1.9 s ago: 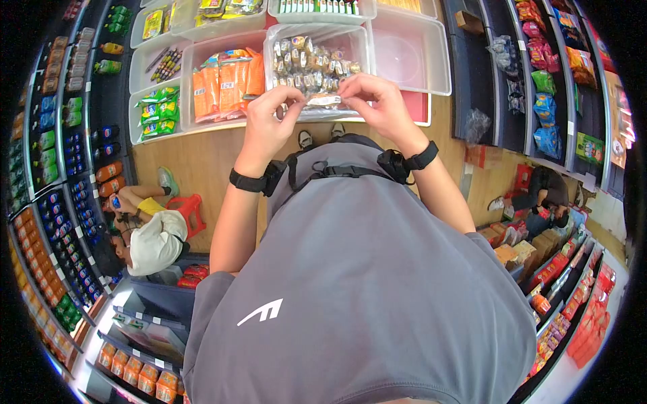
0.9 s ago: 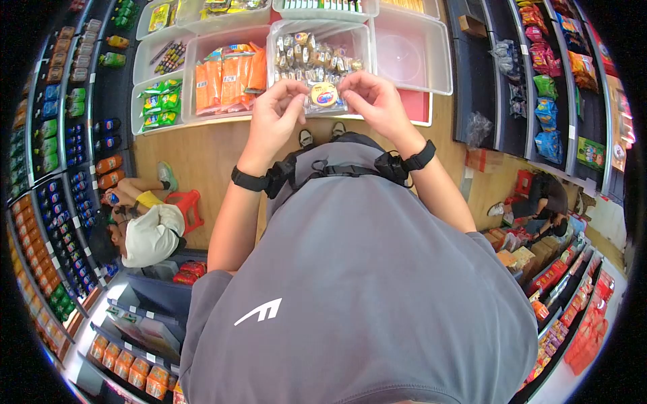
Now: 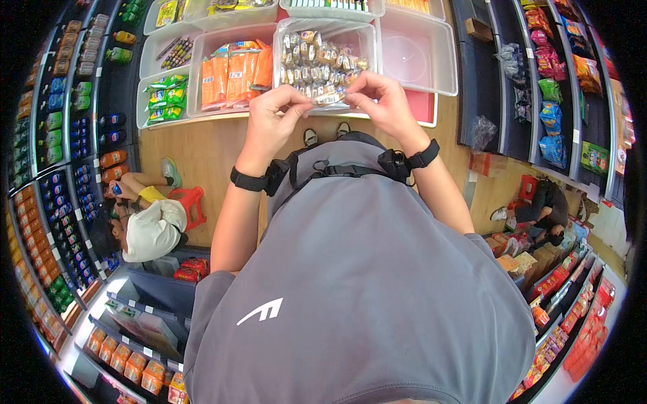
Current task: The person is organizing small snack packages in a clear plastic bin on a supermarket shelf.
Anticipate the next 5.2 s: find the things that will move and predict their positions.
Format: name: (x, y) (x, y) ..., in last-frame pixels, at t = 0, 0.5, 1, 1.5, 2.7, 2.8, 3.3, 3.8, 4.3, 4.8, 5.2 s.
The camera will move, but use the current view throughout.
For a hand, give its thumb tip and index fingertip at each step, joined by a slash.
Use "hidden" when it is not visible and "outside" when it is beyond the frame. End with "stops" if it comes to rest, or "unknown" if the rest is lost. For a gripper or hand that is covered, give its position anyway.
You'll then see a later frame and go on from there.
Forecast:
small round snack in clear wrapper: (329, 97) (331, 97) (328, 97) (323, 98) (313, 112) (314, 114) (311, 90) (306, 98) stops
left hand: (306, 104)/(304, 106) (309, 103)/(306, 104) (306, 105)/(304, 104) (302, 103)/(300, 104) (312, 103)/(306, 96) (312, 104)/(307, 97) (293, 87)/(291, 86) (292, 95)/(290, 96) (290, 95)/(286, 98) (284, 96)/(280, 99) (287, 95)/(284, 97)
right hand: (348, 96)/(349, 96) (351, 94)/(352, 95) (346, 96)/(352, 98) (338, 92)/(343, 93) (324, 98)/(325, 93) (324, 100)/(322, 94) (329, 90)/(329, 93) (321, 90)/(326, 96) (320, 87)/(324, 89) stops

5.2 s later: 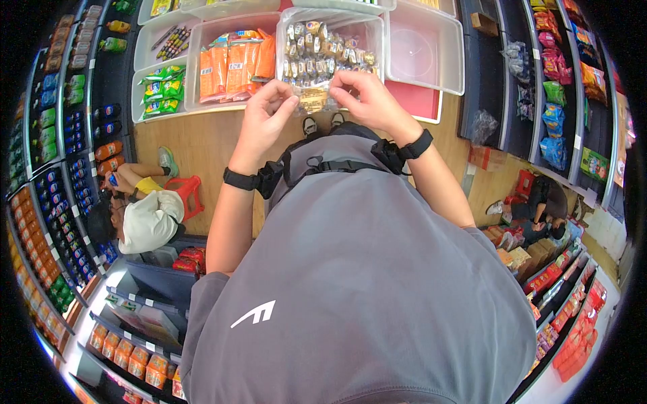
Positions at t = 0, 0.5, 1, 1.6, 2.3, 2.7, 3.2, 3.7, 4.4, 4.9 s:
small round snack in clear wrapper: (313, 99) (315, 96) (315, 93) (316, 94) (323, 94) (327, 90) (333, 102) (341, 102) (340, 84) (344, 83)
left hand: (296, 98)/(293, 99) (296, 95)/(300, 91) (297, 94)/(299, 91) (299, 95)/(295, 95) (304, 95)/(301, 96) (312, 94)/(308, 94) (318, 106)/(312, 101) (329, 92)/(324, 90) (319, 84)/(318, 91) (325, 89)/(324, 92)
right hand: (332, 92)/(335, 93) (334, 89)/(334, 91) (334, 87)/(334, 90) (336, 87)/(338, 89) (340, 85)/(342, 89) (342, 86)/(340, 87) (337, 87)/(337, 89) (348, 80)/(344, 77) (358, 83)/(359, 91) (362, 77)/(357, 83)

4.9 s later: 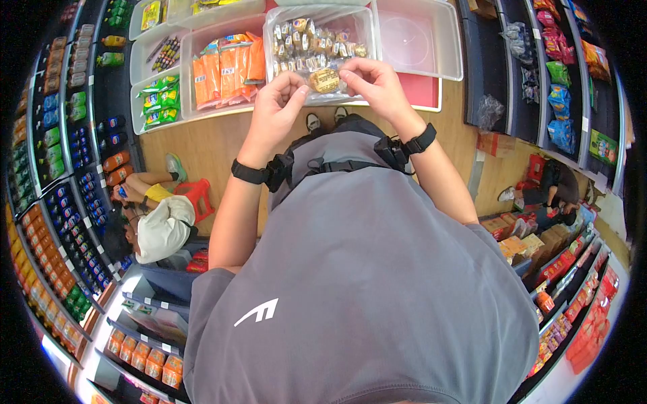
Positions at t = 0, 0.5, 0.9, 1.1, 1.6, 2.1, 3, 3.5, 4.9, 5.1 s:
small round snack in clear wrapper: (325, 81) (316, 84) (306, 88) (305, 92) (312, 93) (313, 96) (321, 93) (339, 77) (325, 64) (323, 65)
left hand: (305, 89)/(305, 92) (300, 91)/(301, 85) (286, 93)/(290, 85) (289, 98)/(289, 89) (295, 97)/(294, 92) (299, 98)/(297, 94) (308, 93)/(304, 90) (325, 75)/(321, 75) (325, 58)/(311, 54) (321, 60)/(309, 58)
right hand: (342, 72)/(339, 79) (343, 71)/(331, 73) (326, 87)/(322, 86) (324, 89)/(322, 77) (330, 89)/(332, 87) (329, 96)/(333, 91) (336, 93)/(339, 87) (337, 69)/(331, 62) (329, 65)/(325, 58) (329, 66)/(323, 61)

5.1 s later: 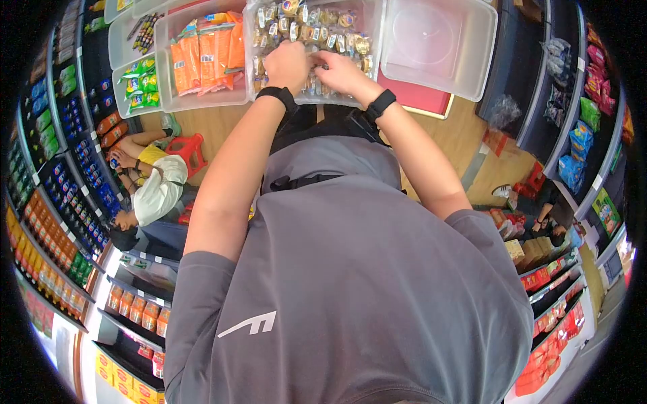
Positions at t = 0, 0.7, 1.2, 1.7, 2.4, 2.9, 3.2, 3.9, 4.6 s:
small round snack in clear wrapper: hidden hidden hidden (354, 68) (354, 81) (346, 77) (339, 72) (329, 85) (325, 88)
left hand: (310, 59)/(297, 54) (313, 59)/(306, 55) (351, 64)/(334, 65) (345, 65)/(328, 66) (355, 99)/(347, 83) (337, 87)/(328, 78) (336, 86)/(328, 75) (322, 91)/(311, 86) (309, 87)/(306, 90)
right hand: (318, 70)/(313, 59) (354, 63)/(353, 60) (358, 74)/(358, 74) (366, 76)/(360, 69) (351, 77)/(347, 86) (349, 82)/(344, 77) (344, 79)/(342, 70) (341, 76)/(343, 80) (338, 78)/(343, 84)

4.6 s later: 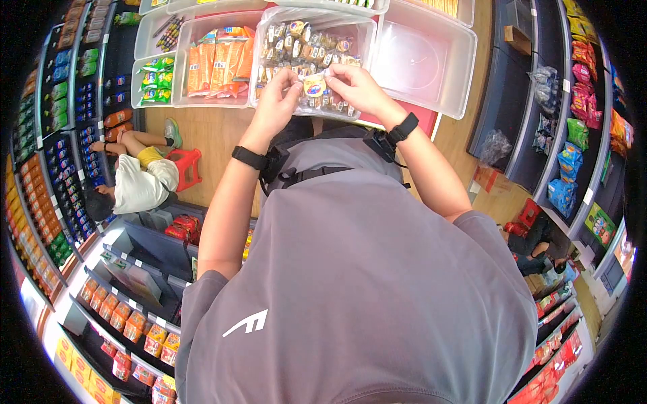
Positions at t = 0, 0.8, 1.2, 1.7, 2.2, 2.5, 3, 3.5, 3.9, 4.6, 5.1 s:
small round snack in clear wrapper: (314, 87) (318, 85) (326, 84) (321, 84) (318, 84) (320, 86) (323, 85) (322, 72) (317, 80) (311, 83) (313, 77)
left hand: (301, 85)/(298, 87) (303, 85)/(298, 84) (310, 90)/(306, 86) (305, 85)/(302, 85) (303, 82)/(301, 85) (306, 79)/(301, 81) (316, 67)/(313, 63) (313, 83)/(310, 84) (304, 87)/(301, 89) (297, 86)/(297, 88) (295, 78)/(295, 81)
right hand: (326, 79)/(330, 87) (330, 79)/(333, 87) (338, 77)/(340, 84) (335, 79)/(337, 87) (332, 88)/(330, 92) (333, 76)/(329, 73) (330, 75)/(333, 74) (335, 67)/(336, 67) (330, 80)/(332, 80) (325, 87)/(328, 84) (328, 80)/(332, 80)

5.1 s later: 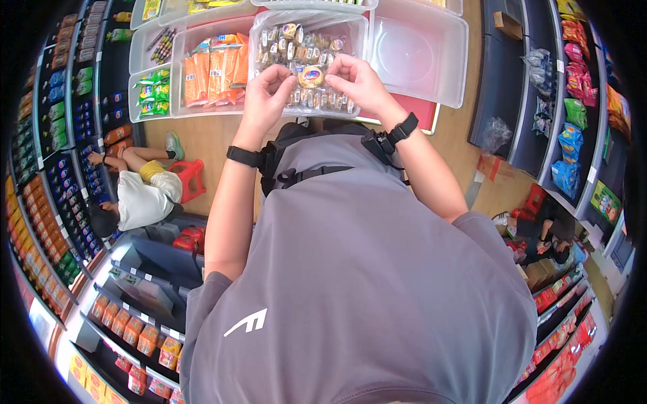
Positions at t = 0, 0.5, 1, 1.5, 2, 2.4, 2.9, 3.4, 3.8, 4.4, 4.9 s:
small round snack in clear wrapper: (310, 76) (295, 96) (273, 123) (264, 142) (247, 143) (238, 145) (232, 148) (235, 142) (228, 141) (240, 140) (256, 158)
left hand: (293, 78)/(293, 81) (278, 100)/(278, 103) (255, 126)/(256, 128) (246, 142)/(247, 144) (237, 150)/(236, 148) (224, 144)/(223, 145) (213, 145)/(212, 146) (220, 145)/(218, 142) (213, 147)/(215, 143) (224, 144)/(224, 140) (235, 157)/(233, 157)
right hand: (325, 78)/(329, 78) (310, 98)/(315, 97) (287, 126)/(292, 125) (277, 146)/(282, 145) (259, 144)/(263, 142) (253, 151)/(253, 148) (251, 148)/(251, 148) (250, 144)/(251, 141) (246, 148)/(241, 140) (257, 145)/(254, 141) (278, 160)/(275, 162)

